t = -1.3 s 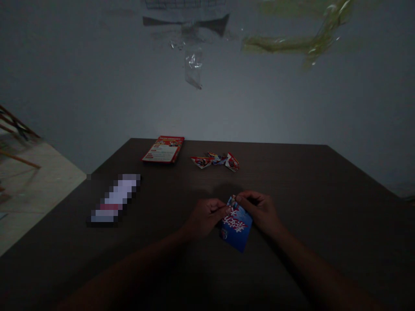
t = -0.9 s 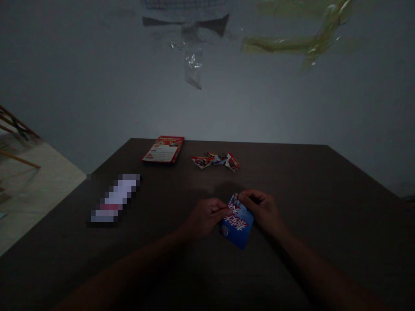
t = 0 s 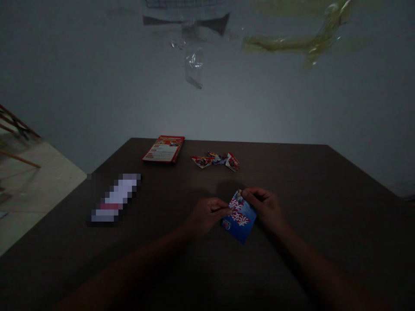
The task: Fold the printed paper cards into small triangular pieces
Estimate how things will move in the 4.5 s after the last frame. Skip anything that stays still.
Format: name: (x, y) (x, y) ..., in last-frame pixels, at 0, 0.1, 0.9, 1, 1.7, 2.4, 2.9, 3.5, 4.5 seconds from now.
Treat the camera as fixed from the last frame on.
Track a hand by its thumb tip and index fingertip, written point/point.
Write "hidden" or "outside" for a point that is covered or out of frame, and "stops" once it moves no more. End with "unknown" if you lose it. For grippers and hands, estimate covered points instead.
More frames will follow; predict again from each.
blue and purple printed paper flyer: (239, 218) (239, 218) (240, 212) (240, 212) (233, 201) (233, 198) (227, 200) stops
left hand: (232, 212)/(231, 211) (232, 212)/(231, 211) (231, 209)/(229, 200) (230, 208)/(229, 199) (218, 193)/(212, 183) (218, 196)/(216, 190) (214, 192)/(214, 186) (224, 222)/(226, 195) (223, 211)/(232, 199)
right hand: (244, 194)/(242, 197) (243, 194)/(243, 196) (248, 190)/(247, 192) (248, 190)/(247, 192) (247, 189)/(245, 191) (248, 188)/(246, 191) (242, 194)/(242, 186) (239, 197)/(238, 193) (238, 202)/(238, 204)

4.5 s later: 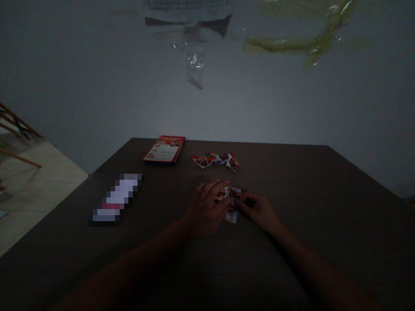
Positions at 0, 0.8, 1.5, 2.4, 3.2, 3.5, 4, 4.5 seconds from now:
left hand: (224, 211)/(232, 199) (230, 236)/(236, 217) (229, 223)/(232, 217) (220, 205)/(216, 206) stops
right hand: (238, 202)/(238, 205) (240, 202)/(239, 187) (236, 208)/(233, 206) (234, 219)/(232, 217) (232, 222)/(226, 220) stops

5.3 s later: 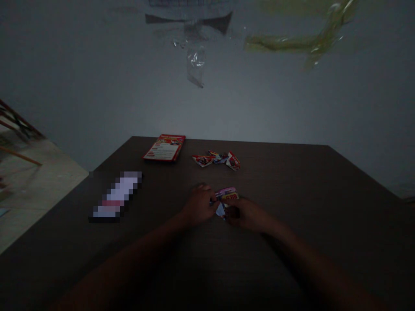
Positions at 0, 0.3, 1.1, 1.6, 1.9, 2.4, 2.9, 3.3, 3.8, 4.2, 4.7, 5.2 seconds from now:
left hand: (218, 203)/(215, 203) (218, 204)/(216, 203) (223, 217)/(221, 195) (208, 207)/(207, 192) (203, 205)/(204, 191) (218, 217)/(216, 194) (227, 225)/(221, 196) (227, 224)/(221, 196) (225, 218)/(220, 192) (218, 203)/(215, 183) (216, 202)/(218, 198) (218, 204)/(220, 203)
right hand: (230, 220)/(219, 206) (229, 220)/(219, 204) (229, 222)/(220, 210) (229, 221)/(218, 210) (229, 221)/(218, 209) (229, 220)/(219, 210) (230, 217)/(219, 210) (233, 210)/(225, 201) (234, 201)/(235, 183) (235, 202)/(237, 181) (236, 205)/(231, 199) (235, 208)/(232, 204)

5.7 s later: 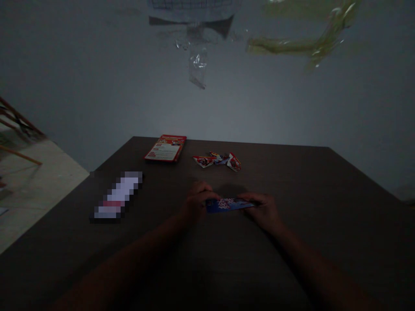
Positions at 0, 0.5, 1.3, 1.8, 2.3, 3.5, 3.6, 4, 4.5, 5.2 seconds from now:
blue and purple printed paper flyer: (228, 205) (230, 205) (226, 199) (226, 190) stops
left hand: (219, 204)/(219, 200) (213, 201)/(218, 194) (224, 216)/(226, 206) (221, 202)/(221, 196) (221, 199)/(216, 195) (227, 203)/(215, 186) (227, 203)/(216, 186) (221, 199)/(221, 184) (217, 197)/(220, 182) (216, 198)/(218, 181)
right hand: (240, 205)/(236, 198) (248, 201)/(243, 200) (240, 210)/(237, 206) (237, 203)/(239, 203) (237, 200)/(242, 201) (229, 204)/(239, 189) (230, 203)/(239, 188) (239, 196)/(240, 186) (245, 196)/(239, 187) (242, 196)/(241, 192)

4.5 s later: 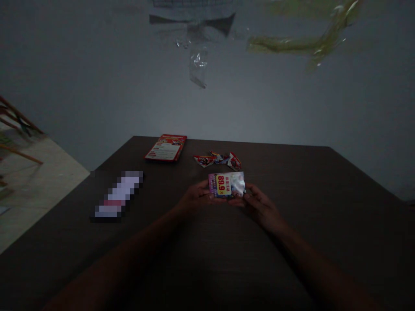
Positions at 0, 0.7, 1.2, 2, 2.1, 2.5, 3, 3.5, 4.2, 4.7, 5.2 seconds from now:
blue and purple printed paper flyer: (227, 186) (226, 187) (221, 188) (223, 196) stops
left hand: (217, 196)/(220, 182) (216, 197)/(218, 180) (214, 199)/(210, 175) (218, 212)/(223, 209) (218, 213)/(223, 210) (220, 222)/(229, 211) (223, 224)/(230, 216) (222, 218)/(226, 213) (221, 201)/(219, 202) stops
right hand: (245, 195)/(240, 187) (243, 196)/(241, 192) (238, 203)/(237, 200) (235, 211)/(232, 207) (234, 212)/(231, 208) (232, 221)/(229, 210) (235, 211)/(231, 212) (234, 212)/(232, 210) (237, 211)/(232, 211) (233, 210)/(231, 212) (235, 208)/(231, 211)

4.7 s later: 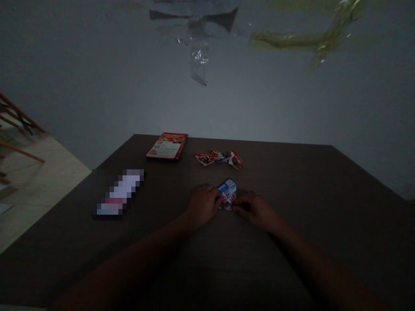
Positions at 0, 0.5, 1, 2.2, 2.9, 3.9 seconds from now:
right hand: (235, 209)/(233, 210) (237, 206)/(233, 209) (237, 210)/(232, 208) (229, 218)/(229, 213) (229, 218)/(225, 206) (225, 221)/(221, 201)

